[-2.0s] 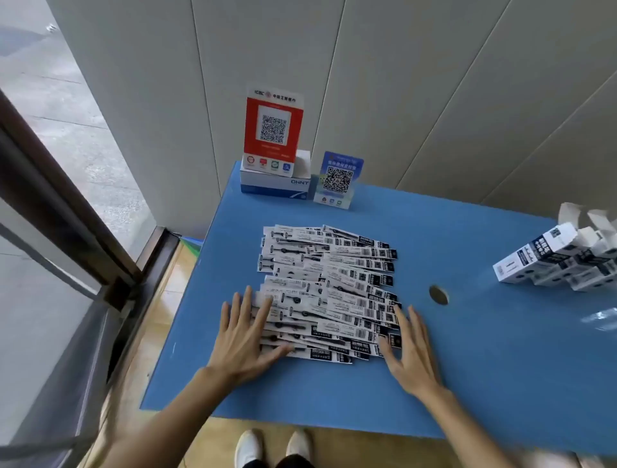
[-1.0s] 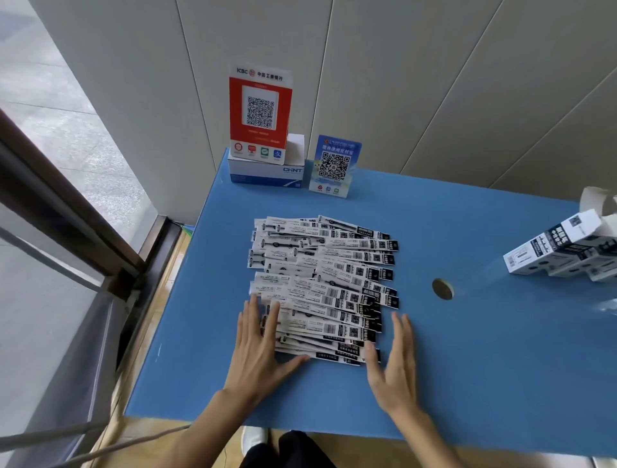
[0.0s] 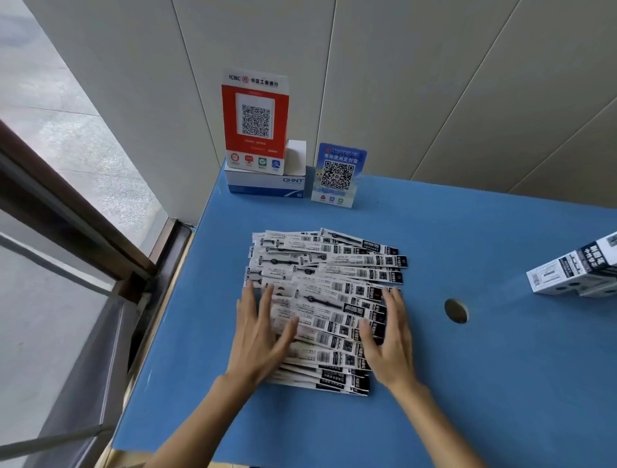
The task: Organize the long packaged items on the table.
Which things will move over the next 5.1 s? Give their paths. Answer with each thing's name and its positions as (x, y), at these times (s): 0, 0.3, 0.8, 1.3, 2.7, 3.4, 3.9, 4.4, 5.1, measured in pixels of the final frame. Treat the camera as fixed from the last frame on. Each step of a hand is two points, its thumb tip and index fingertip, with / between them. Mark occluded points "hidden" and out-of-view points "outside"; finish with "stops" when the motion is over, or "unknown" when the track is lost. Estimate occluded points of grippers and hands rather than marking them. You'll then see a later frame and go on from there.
left hand: (296, 317)/(270, 281) (317, 317)/(291, 278) (312, 277)/(287, 245) (291, 253)/(267, 230) (314, 234)/(309, 221) (323, 240)/(319, 223) (315, 248)/(310, 226) (297, 282)/(292, 257) (296, 320)/(289, 285)
right hand: (363, 318)/(383, 286) (348, 312)/(367, 281) (369, 278)/(390, 254) (393, 254)/(414, 242) (352, 237)/(348, 223) (343, 238)/(352, 225) (355, 258)/(367, 236) (365, 298)/(382, 272) (360, 334)/(381, 301)

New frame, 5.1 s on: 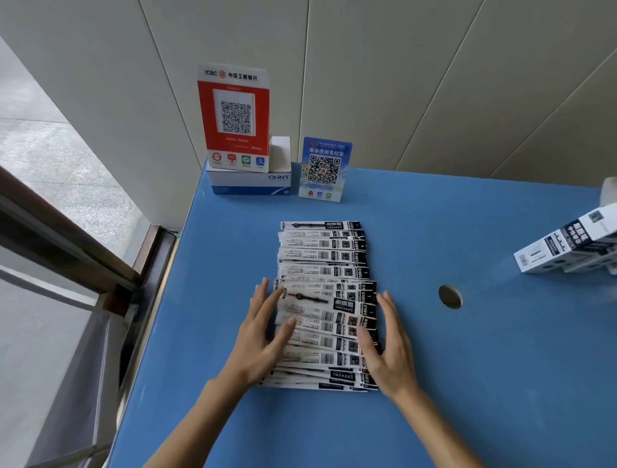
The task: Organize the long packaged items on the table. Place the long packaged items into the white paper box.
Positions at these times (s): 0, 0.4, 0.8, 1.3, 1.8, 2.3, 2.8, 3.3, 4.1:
thick bundle of packaged pen refills: hidden hidden hidden (333, 381) (334, 386) (331, 394) (307, 389) (307, 389) (551, 424)
few packaged pen refills: hidden hidden hidden hidden hidden hidden (325, 321) (384, 328) outside
left hand: (293, 319)/(283, 284) (307, 356)/(294, 314) (321, 381)/(310, 330) (343, 419)/(325, 368) (345, 408)/(335, 366) (330, 437)/(324, 404) (290, 431)/(304, 393) (260, 430)/(297, 393) (546, 452)/(532, 433)
right hand: (359, 327)/(377, 293) (354, 357)/(377, 322) (375, 374)/(397, 336) (404, 418)/(421, 369) (427, 417)/(428, 383) (367, 359)/(368, 332) (367, 336)/(366, 333) (409, 324)/(407, 331) outside

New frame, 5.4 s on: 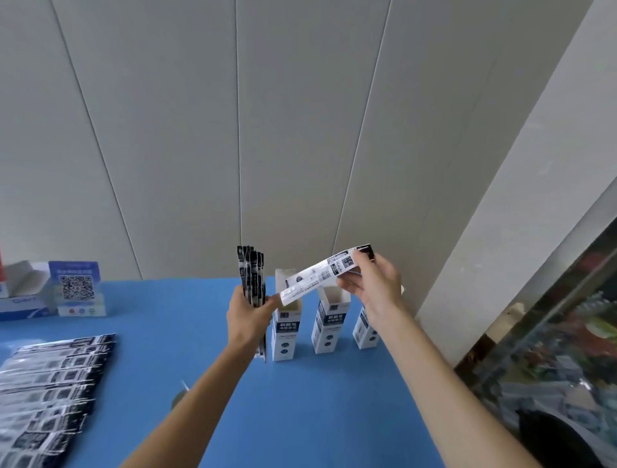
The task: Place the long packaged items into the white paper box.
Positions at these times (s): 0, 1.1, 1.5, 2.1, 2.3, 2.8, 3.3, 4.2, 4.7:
thick bundle of packaged pen refills: (254, 299) (249, 302) (274, 306) (270, 324) (258, 331) (251, 340) (234, 306) (256, 310) (255, 309)
few packaged pen refills: (326, 274) (297, 299) hidden hidden hidden hidden hidden hidden hidden
few packaged pen refills: hidden hidden hidden (290, 318) (279, 321) (275, 334) (322, 251) (290, 282) (291, 304)
left hand: (283, 297)/(263, 299) (270, 290)/(265, 294) (305, 300)/(296, 292) (291, 312)/(289, 319) (280, 317)/(277, 327) (270, 327)/(272, 341) (255, 294)/(245, 307) (275, 301)/(267, 312) (279, 295)/(267, 309)
right hand: (352, 253)/(348, 258) (296, 279)/(298, 275) (281, 278)/(283, 285) (285, 278)/(292, 292) (274, 286)/(277, 298) (273, 311)/(277, 318) (330, 232)/(348, 252) (285, 263)/(300, 274) (292, 287)/(290, 289)

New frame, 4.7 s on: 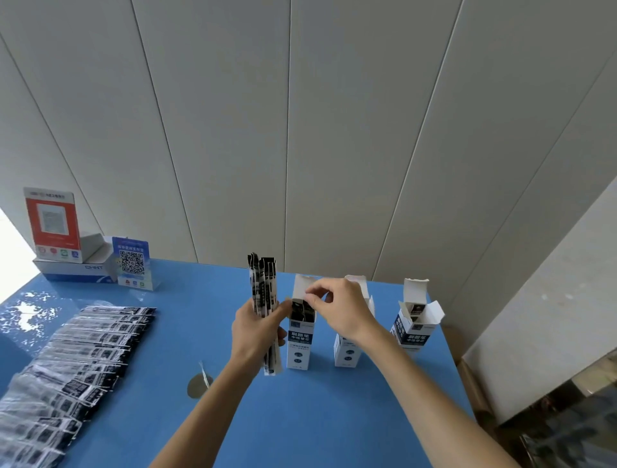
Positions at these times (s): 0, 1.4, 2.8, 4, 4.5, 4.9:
thick bundle of packaged pen refills: (265, 311) (281, 305) (264, 311) (266, 315) (286, 319) (288, 324)
few packaged pen refills: hidden (309, 297) (310, 301) (303, 312) hidden hidden
left hand: (291, 300)/(279, 312) (308, 300)/(304, 300) (289, 300)/(275, 309) (288, 309)/(276, 313) (317, 321)/(303, 314) (313, 315)/(309, 322)
right hand: (306, 294)/(304, 295) (307, 274)/(313, 287) (307, 289)/(316, 299) (308, 310)/(299, 313) (290, 291)/(293, 298) (320, 280)/(325, 300)

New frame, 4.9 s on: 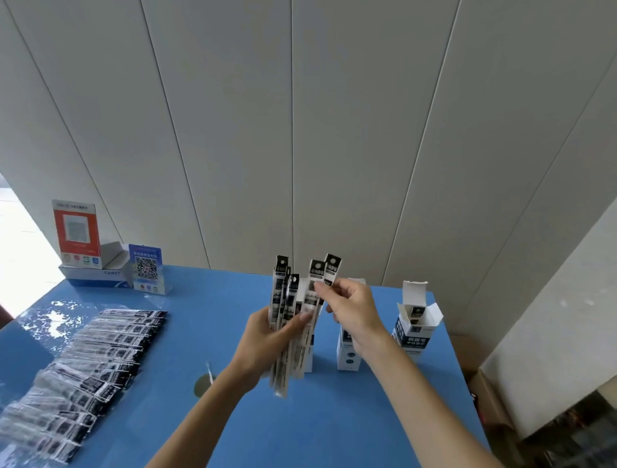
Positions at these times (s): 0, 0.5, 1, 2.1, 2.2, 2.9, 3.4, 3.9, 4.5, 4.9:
thick bundle of packaged pen refills: (283, 323) (279, 324) (254, 316) (267, 319) (266, 319) (266, 319) (282, 316) (278, 320) (255, 315) (266, 311)
few packaged pen refills: (312, 311) (316, 308) (344, 259) (300, 312) (301, 312) (300, 311) hidden hidden hidden hidden
few packaged pen refills: hidden hidden hidden hidden hidden hidden hidden (316, 305) (351, 263) (332, 270)
left hand: (307, 314)/(304, 322) (302, 315)/(300, 320) (277, 304)/(269, 312) (287, 311)/(280, 315) (287, 312)/(280, 316) (289, 309)/(281, 315) (314, 316)/(301, 311) (306, 323)/(295, 328) (280, 310)/(274, 321) (291, 306)/(284, 317)
right hand: (315, 281)/(320, 301) (314, 295)/(319, 295) (346, 252)/(349, 258) (303, 305)/(302, 299) (299, 313)/(299, 308) (303, 304)/(295, 306) (288, 288)/(290, 295) (312, 289)/(321, 297) (348, 254)/(350, 266) (328, 265)/(331, 279)

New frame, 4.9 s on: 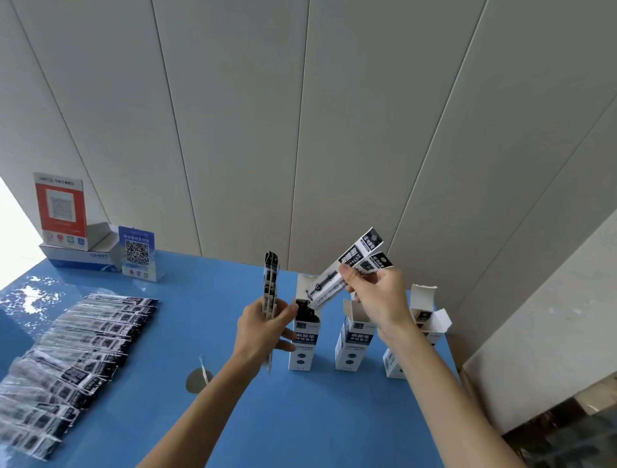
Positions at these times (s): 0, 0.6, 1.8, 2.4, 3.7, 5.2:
thick bundle of packaged pen refills: (270, 309) (267, 311) (266, 312) (268, 314) (293, 318) (344, 250)
few packaged pen refills: (345, 270) (332, 283) (304, 306) (306, 311) hidden hidden
few packaged pen refills: hidden hidden hidden hidden (333, 313) (363, 256)
left hand: (297, 305)/(288, 315) (290, 311)/(283, 317) (289, 312)/(283, 316) (291, 314)/(285, 318) (320, 319)/(317, 333) (306, 332)/(295, 291)
right hand: (341, 264)/(343, 279) (329, 273)/(347, 300) (309, 310)/(305, 301) (306, 293)/(303, 284) (338, 285)/(342, 293) (355, 251)/(353, 258)

